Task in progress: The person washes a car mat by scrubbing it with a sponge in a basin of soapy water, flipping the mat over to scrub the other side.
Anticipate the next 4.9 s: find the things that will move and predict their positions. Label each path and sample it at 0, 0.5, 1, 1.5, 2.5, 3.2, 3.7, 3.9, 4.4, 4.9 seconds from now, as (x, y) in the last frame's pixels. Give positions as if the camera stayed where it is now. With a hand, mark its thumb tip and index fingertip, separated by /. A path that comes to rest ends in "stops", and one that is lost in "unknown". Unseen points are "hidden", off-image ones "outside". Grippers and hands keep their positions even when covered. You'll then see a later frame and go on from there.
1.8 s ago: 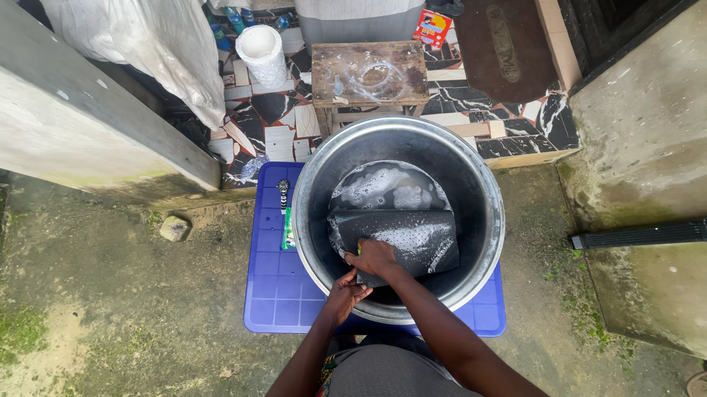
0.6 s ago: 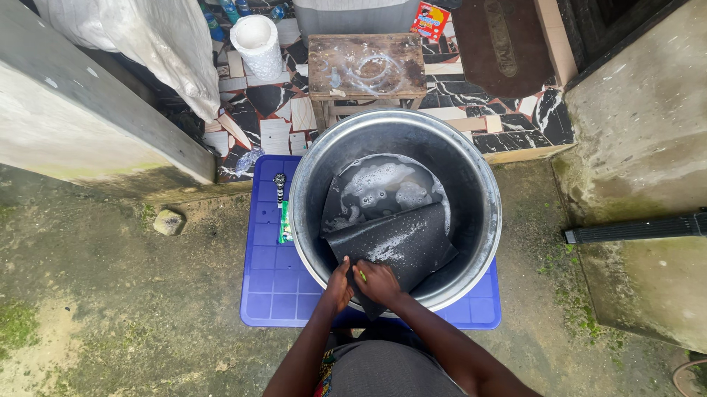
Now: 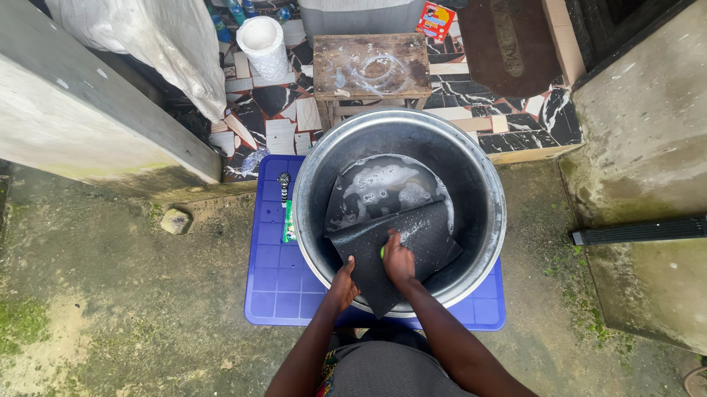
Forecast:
green sponge: (383, 253) (364, 270) (411, 253) (355, 259) (363, 240) (406, 220) (354, 243) (346, 248) (412, 219) (362, 250)
right hand: (390, 241)/(395, 229) (367, 260)/(364, 247) (418, 240)/(434, 235) (354, 261)/(356, 255) (368, 241)/(366, 238) (410, 221)/(409, 213) (357, 243)/(354, 238) (348, 248)/(345, 244) (414, 216)/(414, 212) (366, 250)/(366, 246)

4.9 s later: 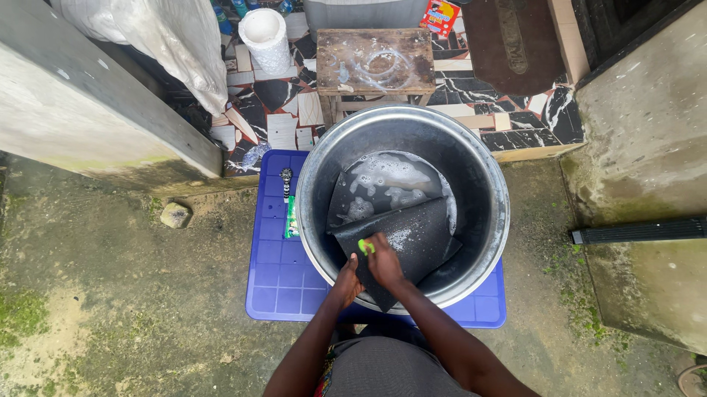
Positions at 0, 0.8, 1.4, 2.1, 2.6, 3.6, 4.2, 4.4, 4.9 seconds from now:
black rubber car mat: (395, 236) (391, 237) (391, 236) (390, 231) (393, 223) stops
green sponge: (366, 246) (429, 235) (428, 243) (429, 237) (443, 218) (416, 256) (415, 258) (407, 258) (379, 257)
left hand: (353, 255)/(365, 253) (355, 254)/(363, 255) (354, 255)/(362, 256) (362, 257)/(363, 255) (356, 242)/(340, 228) (351, 236)/(345, 231) (353, 240)/(349, 236) (355, 241)/(350, 238) (358, 242)/(353, 228)
right hand: (369, 246)/(370, 241) (432, 239)/(431, 227) (430, 253)/(433, 233) (438, 236)/(435, 230) (453, 216)/(449, 208) (403, 276)/(401, 273) (425, 259)/(429, 255) (407, 262)/(414, 250) (377, 248)/(370, 252)

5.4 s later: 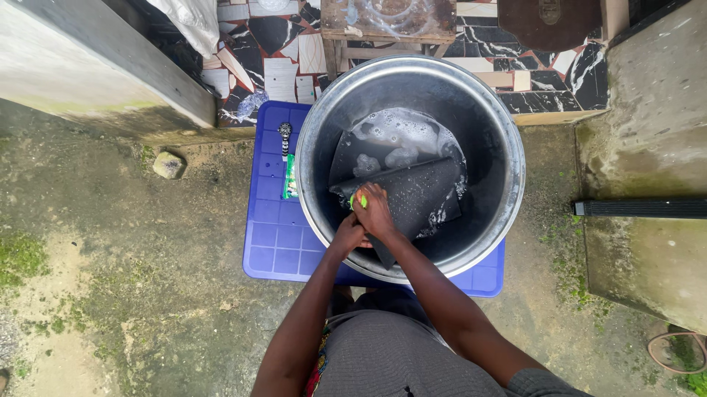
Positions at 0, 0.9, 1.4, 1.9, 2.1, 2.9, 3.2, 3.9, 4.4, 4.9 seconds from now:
green sponge: (360, 201) (368, 186) (371, 180) (403, 173) (377, 199) (412, 184) (387, 192) (393, 188) (384, 189) (357, 180)
left hand: (368, 225)/(370, 215) (368, 238)/(368, 229) (368, 240)/(368, 232) (367, 238)/(363, 227) (366, 239)/(363, 230) (367, 238)/(362, 241) (366, 237)/(364, 234) (364, 237)/(364, 234) (364, 235)/(364, 224) (365, 233)/(365, 226)
right hand: (352, 199)/(359, 198) (367, 190)/(358, 175) (374, 183)/(363, 172) (403, 177)/(403, 158) (366, 195)/(354, 180) (414, 168)/(415, 153) (382, 185)/(373, 167) (396, 171)/(388, 160) (376, 185)/(371, 171) (362, 180)/(352, 173)

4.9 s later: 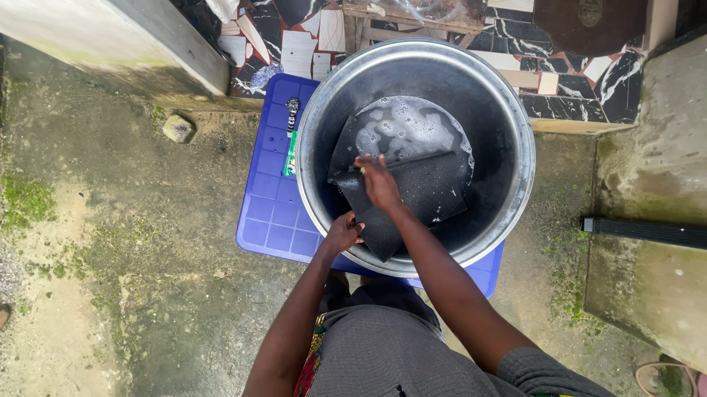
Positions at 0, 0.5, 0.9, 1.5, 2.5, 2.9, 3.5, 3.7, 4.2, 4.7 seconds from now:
black rubber car mat: (405, 193) (394, 195) (396, 190) (398, 186) (400, 173) (405, 171) (403, 173) (401, 174) (406, 176) (403, 181)
green sponge: (362, 170) (425, 177) (420, 196) (408, 226) (375, 214) (356, 162) (356, 189) (352, 186) (349, 176) (362, 206)
left hand: (363, 225)/(365, 217) (363, 222)/(361, 214) (362, 223)/(364, 212) (364, 223)/(360, 203) (357, 195)/(341, 179) (356, 182)/(352, 173) (359, 196)/(356, 178) (362, 197)/(363, 182) (366, 201)/(363, 196) (368, 217)/(365, 201)
right hand: (367, 171)/(358, 161) (430, 157)/(431, 147) (417, 195)/(434, 180) (414, 231)/(410, 217) (371, 215)/(365, 217) (358, 154)/(358, 151) (360, 195)/(354, 186) (358, 189)/(352, 182) (354, 176)/(349, 169) (366, 212)/(358, 203)

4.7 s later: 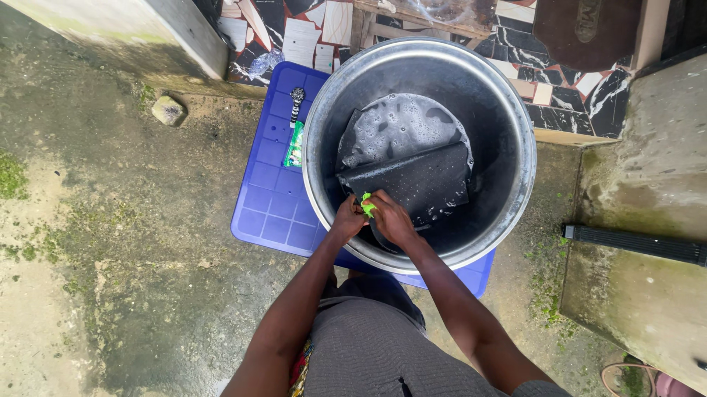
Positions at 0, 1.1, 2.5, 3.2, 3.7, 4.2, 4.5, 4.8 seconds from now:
green sponge: (368, 205) (423, 159) (407, 179) (420, 176) (427, 182) (377, 217) (388, 207) (429, 177)
left hand: (369, 216)/(367, 200) (372, 219)/(361, 203) (373, 223)/(365, 216) (373, 223)/(367, 215) (372, 221)/(365, 215) (370, 227)/(367, 217) (372, 223)/(367, 211) (370, 220)/(363, 208)
right hand: (372, 211)/(365, 202) (427, 158)/(425, 152) (410, 182)/(408, 174) (426, 179)/(424, 169) (430, 183)/(430, 174) (381, 225)/(375, 216) (397, 215)/(388, 203) (433, 186)/(434, 171)

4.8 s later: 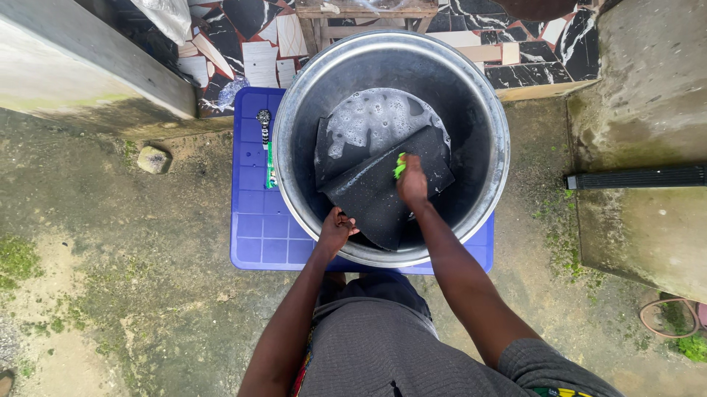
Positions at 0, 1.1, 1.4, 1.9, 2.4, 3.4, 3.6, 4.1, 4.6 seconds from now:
green sponge: (400, 165) (386, 188) (418, 176) (386, 206) (383, 226) (384, 234) (391, 238) (348, 206) (381, 162)
right hand: (407, 173)/(403, 158) (394, 192)/(389, 182) (423, 175)/(421, 167) (390, 208)/(388, 201) (386, 228)/(382, 218) (387, 231)/(381, 228) (387, 235)/(384, 234) (349, 204)/(351, 198) (389, 162)/(388, 158)

